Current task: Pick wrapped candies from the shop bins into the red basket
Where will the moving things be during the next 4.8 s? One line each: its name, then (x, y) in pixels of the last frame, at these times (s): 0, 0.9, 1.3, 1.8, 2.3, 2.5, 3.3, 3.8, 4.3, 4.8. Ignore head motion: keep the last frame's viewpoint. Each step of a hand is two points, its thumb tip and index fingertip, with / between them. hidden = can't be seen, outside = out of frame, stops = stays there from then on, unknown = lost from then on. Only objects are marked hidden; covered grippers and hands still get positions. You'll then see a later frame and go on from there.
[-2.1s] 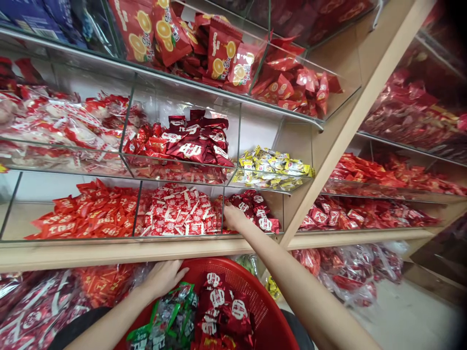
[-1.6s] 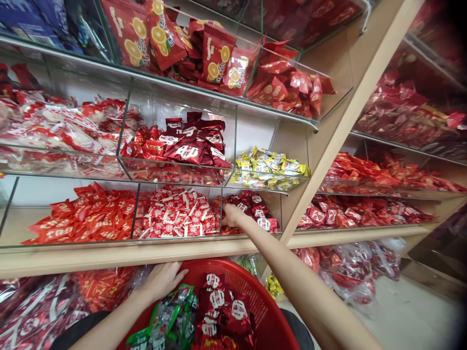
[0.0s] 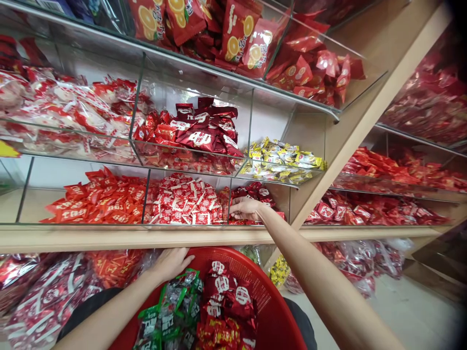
red plastic basket: (206, 319) (200, 344) outside outside outside outside (198, 339) (201, 327) (204, 319) (204, 315)
small handful of red and gold candies: (235, 210) (258, 202) (258, 329) (255, 341) (252, 349) (252, 349) hidden hidden hidden hidden
right hand: (223, 212)/(229, 208) (253, 212)/(250, 204) (265, 345)/(256, 335) outside/(252, 331) outside/(251, 332) outside/(255, 329) (262, 309)/(261, 320) (239, 217)/(234, 214) (232, 226)/(234, 226) (236, 211)/(237, 208)

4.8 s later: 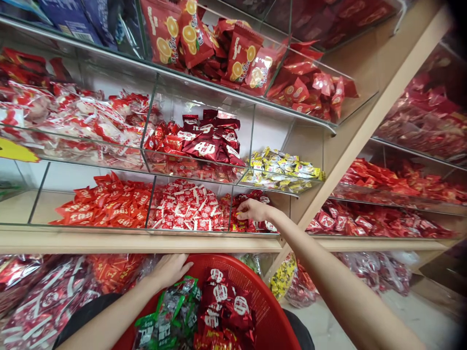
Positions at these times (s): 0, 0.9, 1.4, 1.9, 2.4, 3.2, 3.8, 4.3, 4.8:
red plastic basket: (203, 325) (202, 326) (201, 326) (202, 325) (202, 328) outside outside stops
small handful of red and gold candies: hidden hidden hidden hidden hidden (236, 223) (270, 249) outside outside
right hand: (237, 218)/(238, 215) (236, 223)/(234, 218) (237, 223)/(237, 220) (233, 213)/(232, 207) (234, 212)/(238, 206) (232, 229)/(233, 219) (262, 257)/(260, 251) outside outside

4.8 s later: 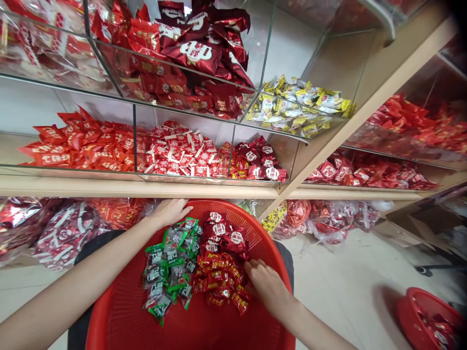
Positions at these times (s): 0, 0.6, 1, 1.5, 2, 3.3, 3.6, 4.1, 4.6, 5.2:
red plastic basket: (192, 284) (192, 281) (197, 264) (206, 243) hidden (195, 277) (194, 277) (200, 264) (203, 253) (204, 248)
red and gold wrapped candy: hidden hidden hidden hidden (250, 166) (260, 216) (244, 265) hidden hidden hidden
right hand: (253, 279)/(247, 274) (250, 283)/(247, 268) (244, 246)/(247, 249) (292, 180)/(287, 181) (251, 168)/(250, 167) (250, 212)/(246, 217) (247, 253)/(242, 262) (233, 228)/(232, 230) (229, 173)/(228, 168) (232, 178)/(230, 166)

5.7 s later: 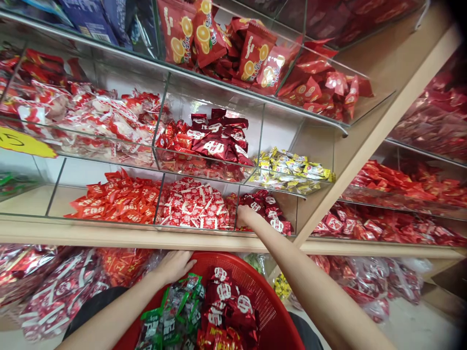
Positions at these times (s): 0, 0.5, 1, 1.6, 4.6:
red plastic basket: (206, 323) (205, 327) (203, 348) outside (180, 346)
red and gold wrapped candy: hidden (240, 220) (256, 208) (247, 342) hidden
left hand: (194, 261)/(194, 254) (194, 261)/(193, 256) (195, 261)/(193, 257) (196, 261)/(194, 257) (176, 262)/(164, 265)
right hand: (240, 228)/(237, 218) (238, 228)/(237, 218) (253, 214)/(258, 212) outside (329, 316)/(320, 293)

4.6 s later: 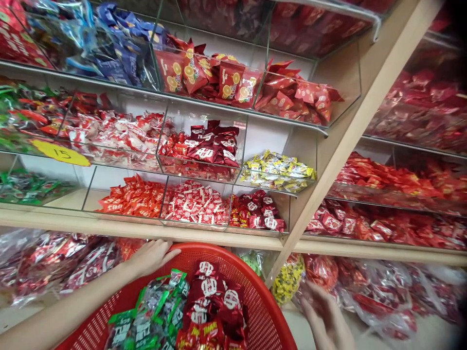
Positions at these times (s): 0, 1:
right hand: (306, 301)/(304, 283) (243, 217)/(241, 213)

